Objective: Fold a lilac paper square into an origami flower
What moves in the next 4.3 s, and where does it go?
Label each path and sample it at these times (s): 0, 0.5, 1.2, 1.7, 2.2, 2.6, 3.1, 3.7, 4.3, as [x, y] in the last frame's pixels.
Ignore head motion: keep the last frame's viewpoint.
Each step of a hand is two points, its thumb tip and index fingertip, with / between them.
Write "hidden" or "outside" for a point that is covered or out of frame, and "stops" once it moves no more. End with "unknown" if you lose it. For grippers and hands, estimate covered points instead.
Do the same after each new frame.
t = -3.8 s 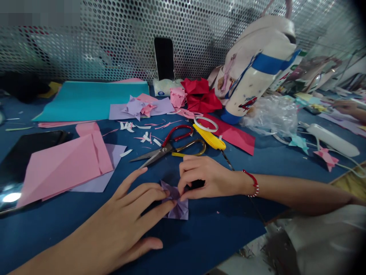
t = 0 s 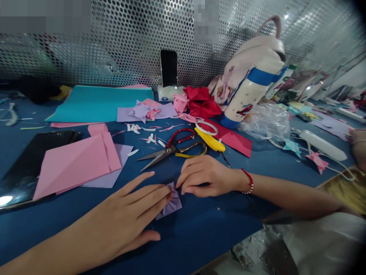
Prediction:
left hand: [166, 234]/[173, 202] [156, 227]/[173, 200] [159, 227]/[177, 198] [160, 226]/[176, 202] [167, 224]/[179, 197] [170, 229]/[181, 200] [162, 223]/[173, 202] [164, 225]/[172, 203] [159, 221]/[170, 206]
right hand: [180, 194]/[182, 198] [180, 190]/[178, 189] [175, 193]/[171, 183] [174, 191]/[176, 188] [175, 190]/[181, 191] [169, 192]/[174, 195] [164, 188]/[183, 186] [167, 185]/[180, 186] [169, 193]/[171, 191]

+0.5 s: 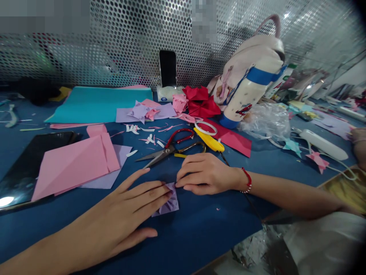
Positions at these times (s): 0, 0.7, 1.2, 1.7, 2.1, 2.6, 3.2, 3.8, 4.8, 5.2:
left hand: [154, 228]/[172, 201] [158, 228]/[176, 198] [159, 227]/[175, 203] [166, 225]/[178, 198] [169, 230]/[180, 201] [160, 224]/[172, 203] [162, 227]/[171, 204] [157, 222]/[169, 207] [158, 226]/[172, 206] [164, 238]/[170, 216]
right hand: [179, 191]/[177, 190] [174, 193]/[170, 184] [173, 192]/[175, 189] [174, 191]/[180, 191] [167, 192]/[173, 196] [162, 188]/[182, 187] [165, 186]/[179, 186] [168, 194]/[170, 191] [169, 194]/[167, 195] [169, 194]/[165, 197]

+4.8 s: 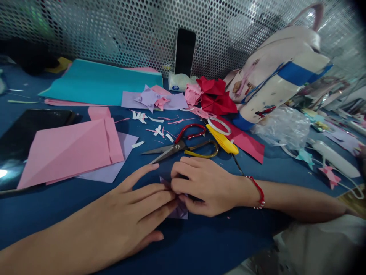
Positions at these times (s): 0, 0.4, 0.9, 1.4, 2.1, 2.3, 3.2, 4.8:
left hand: [167, 233]/[178, 207] [168, 242]/[175, 217] [165, 241]/[173, 223] [171, 229]/[181, 204] [170, 233]/[176, 214] [172, 228]/[176, 211] [169, 230]/[179, 205] unknown
right hand: [176, 194]/[173, 194] [176, 194]/[170, 196] [175, 196]/[169, 197] [177, 197]/[181, 196] [178, 190]/[182, 191] [180, 196]/[182, 191] [178, 198]/[177, 196] [197, 214]/[185, 193]

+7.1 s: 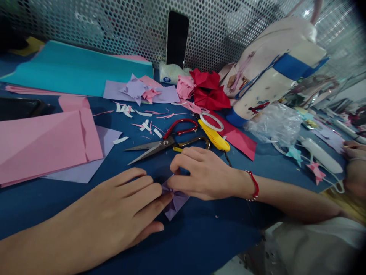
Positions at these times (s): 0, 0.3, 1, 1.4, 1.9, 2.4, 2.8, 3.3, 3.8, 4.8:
left hand: [161, 216]/[166, 200] [163, 212]/[170, 200] [165, 206]/[172, 197] [164, 205]/[171, 200] [162, 209]/[173, 198] [165, 206]/[172, 200] [166, 219]/[169, 202] [165, 212]/[172, 198] [165, 208]/[170, 201] [166, 207]/[170, 201]
right hand: [170, 181]/[170, 184] [168, 184]/[168, 185] [168, 185]/[171, 182] [172, 175]/[167, 184] [171, 191]/[173, 185] [171, 184]/[171, 185] [169, 185]/[168, 184] [170, 184]/[169, 186] [172, 182]/[168, 188] [173, 183]/[165, 187]

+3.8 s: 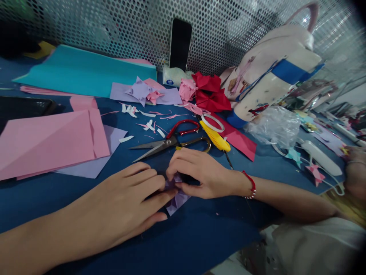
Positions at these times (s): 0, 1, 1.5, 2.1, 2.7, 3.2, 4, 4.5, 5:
folded lilac origami paper: [177, 195] [178, 194] [177, 194] [177, 195] [171, 192] stops
left hand: [168, 202]/[172, 197] [168, 203]/[173, 197] [169, 203]/[173, 198] [170, 201]/[174, 197] [162, 174]/[169, 177] [167, 173]/[165, 172] [170, 171]/[166, 174] [171, 172]/[163, 174] [169, 169]/[165, 174]
right hand: [175, 179]/[170, 185] [175, 180]/[167, 184] [173, 179]/[167, 176] [176, 175]/[183, 183] [172, 181]/[180, 182] [168, 184]/[178, 180] [165, 189]/[176, 180] stops

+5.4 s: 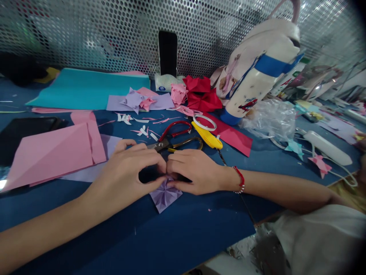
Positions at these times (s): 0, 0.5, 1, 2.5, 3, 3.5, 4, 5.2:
left hand: [161, 170]/[159, 174] [161, 169]/[158, 175] [165, 179]/[157, 173] [154, 214]/[165, 197] [166, 232]/[174, 200] [157, 226]/[169, 198] [156, 222]/[168, 199] [153, 226]/[170, 199]
right hand: [162, 185]/[171, 180] [162, 186]/[168, 179] [163, 184]/[171, 180] [169, 181]/[176, 182] [170, 181]/[177, 182] [170, 181]/[177, 181] [161, 176]/[172, 176] [157, 185]/[166, 178]

